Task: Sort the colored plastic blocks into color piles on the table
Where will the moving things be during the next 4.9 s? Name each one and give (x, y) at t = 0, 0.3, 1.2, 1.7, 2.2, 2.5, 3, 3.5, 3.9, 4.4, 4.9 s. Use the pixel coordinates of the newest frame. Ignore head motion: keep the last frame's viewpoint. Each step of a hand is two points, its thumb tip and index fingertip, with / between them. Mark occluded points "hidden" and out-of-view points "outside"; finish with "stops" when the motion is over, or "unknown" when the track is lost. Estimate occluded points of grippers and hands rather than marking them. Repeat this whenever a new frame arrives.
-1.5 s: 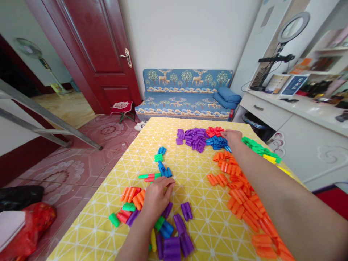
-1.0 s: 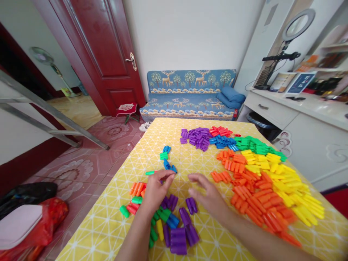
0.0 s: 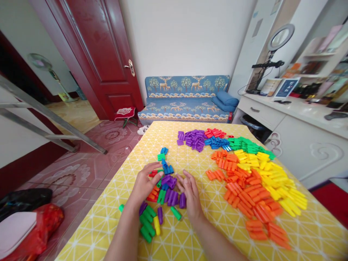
purple ridged block: (172, 183) (173, 185) (179, 151) (183, 141) (180, 143) stops
blue ridged block: (164, 151) (164, 151) (164, 151) (164, 151) (164, 153) (164, 155) (169, 158) (186, 166) (205, 138) (216, 136) hidden
left hand: (164, 174)/(164, 167) (177, 192)/(181, 180) (179, 145)/(182, 151) (185, 138)/(183, 138) (175, 145)/(176, 142) (166, 159)/(171, 154) (174, 158)/(176, 155) (190, 160)/(187, 160) (205, 137)/(204, 135) (217, 145)/(220, 138) (192, 153)/(195, 150)
right hand: (186, 180)/(183, 171) (187, 177)/(182, 172) (187, 177)/(180, 173) (186, 177)/(179, 174) (185, 177)/(178, 174) (185, 177)/(178, 175) (185, 177)/(178, 174) (184, 177)/(178, 174) (185, 176)/(178, 175) (192, 176)/(180, 177) (180, 178)/(176, 177)

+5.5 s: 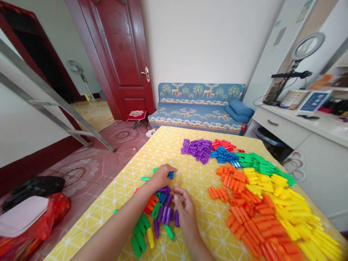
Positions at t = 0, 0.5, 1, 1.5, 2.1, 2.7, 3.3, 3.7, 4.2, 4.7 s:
blue ridged block: (170, 175) (186, 168) (217, 156) (222, 150) hidden hidden hidden hidden hidden hidden
blue double block: hidden (192, 182) (192, 182) (192, 182) (192, 182) (182, 181) (172, 190) (188, 174) (238, 150) hidden
orange ridged block: hidden hidden hidden hidden hidden (150, 187) (155, 179) (150, 177) stops
left hand: (168, 179)/(177, 171) (186, 168)/(184, 162) (218, 156)/(213, 154) (220, 146)/(219, 146) (165, 166)/(165, 164) (151, 201)/(144, 184) (160, 179)/(157, 172) stops
right hand: (176, 194)/(174, 189) (179, 193)/(178, 189) (180, 192)/(178, 187) (182, 191)/(177, 191) (178, 192)/(177, 188) (180, 193)/(178, 180) (175, 191)/(173, 186) (194, 173)/(192, 171) (239, 151)/(238, 149) (227, 154)/(226, 152)

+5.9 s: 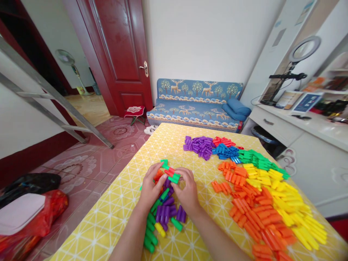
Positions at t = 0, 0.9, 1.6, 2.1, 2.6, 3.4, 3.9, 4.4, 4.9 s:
green double block: (175, 178) (175, 196) (178, 192) (183, 189) (277, 159) hidden hidden hidden hidden
red double block: (169, 173) (183, 189) (184, 184) (187, 185) stops
green triple block: (165, 163) (165, 163) (165, 163) (165, 163) (165, 163) (165, 163) (163, 162) (201, 159) (243, 156)
left hand: (166, 174)/(165, 163) (176, 186)/(178, 184) (168, 179)/(171, 178) (168, 179)/(171, 178) (168, 178)/(171, 178) (166, 177)/(170, 176) (165, 177)/(165, 171) stops
right hand: (175, 181)/(174, 174) (182, 190)/(180, 186) (179, 199)/(176, 188) (190, 186)/(187, 182) (277, 158)/(277, 160) (226, 160)/(222, 157) (165, 176)/(158, 167) (182, 174)/(177, 173) (239, 156)/(240, 155)

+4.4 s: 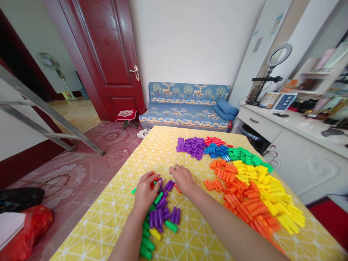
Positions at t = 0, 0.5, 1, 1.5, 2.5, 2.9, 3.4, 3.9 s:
red double block: (177, 188) (177, 188) (177, 188) (177, 188) (184, 197) (213, 160) (219, 139) (216, 140)
green triple block: (193, 159) (231, 153) (255, 155) hidden hidden hidden hidden hidden
right hand: (175, 175)/(170, 175) (228, 154)/(229, 153) (254, 151)/(254, 151) (249, 151)/(247, 147) (188, 203)/(181, 195) (215, 164)/(213, 158) (220, 142)/(218, 139) (216, 141)/(212, 138)

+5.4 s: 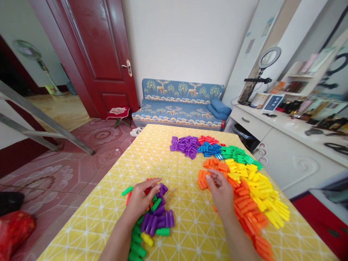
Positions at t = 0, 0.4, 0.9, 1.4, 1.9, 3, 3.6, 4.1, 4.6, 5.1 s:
orange ridged block: (204, 176) (223, 176) hidden hidden hidden hidden hidden hidden hidden hidden
purple double block: (163, 189) (163, 189) (163, 189) (163, 185) (164, 191) (187, 144) hidden hidden hidden hidden
purple single block: hidden hidden hidden hidden (158, 186) (156, 184) (159, 181) (176, 159) (176, 152) (176, 152)
left hand: (159, 186)/(161, 180) (157, 185)/(161, 182) (150, 181)/(151, 178) (152, 187)/(159, 179) (158, 189)/(160, 183) (157, 186)/(159, 183) (156, 182)/(160, 180) (156, 184)/(160, 181) stops
right hand: (208, 176)/(208, 172) (222, 177)/(221, 173) (184, 189)/(179, 182) (166, 189)/(162, 182) (166, 193)/(164, 182) (188, 146)/(185, 143) (160, 185)/(160, 179) (180, 162)/(180, 158) (173, 165)/(173, 155) (170, 183)/(168, 177)

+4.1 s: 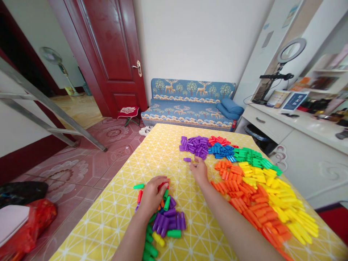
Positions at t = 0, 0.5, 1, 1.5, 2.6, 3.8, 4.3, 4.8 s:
green single block: hidden hidden hidden hidden hidden (178, 195) (202, 182) (223, 166)
green single block: hidden hidden hidden hidden (167, 186) (173, 192) (169, 185) (166, 179)
purple double block: (181, 221) (181, 221) (181, 221) (176, 217) (181, 212) (181, 216) stops
green single block: (174, 233) (174, 233) (174, 233) (170, 224) (169, 216) (172, 221) stops
left hand: (167, 184)/(171, 181) (167, 184)/(171, 181) (166, 185)/(170, 181) (165, 180)/(169, 178) (164, 189)/(168, 185) (180, 196)/(181, 189) (176, 191)/(181, 185) (165, 178)/(166, 176)
right hand: (190, 163)/(191, 159) (183, 165)/(184, 155) (181, 184)/(179, 178) (168, 232)/(169, 192) (172, 211)/(171, 192) (180, 201)/(181, 191) (204, 184)/(206, 179) unknown

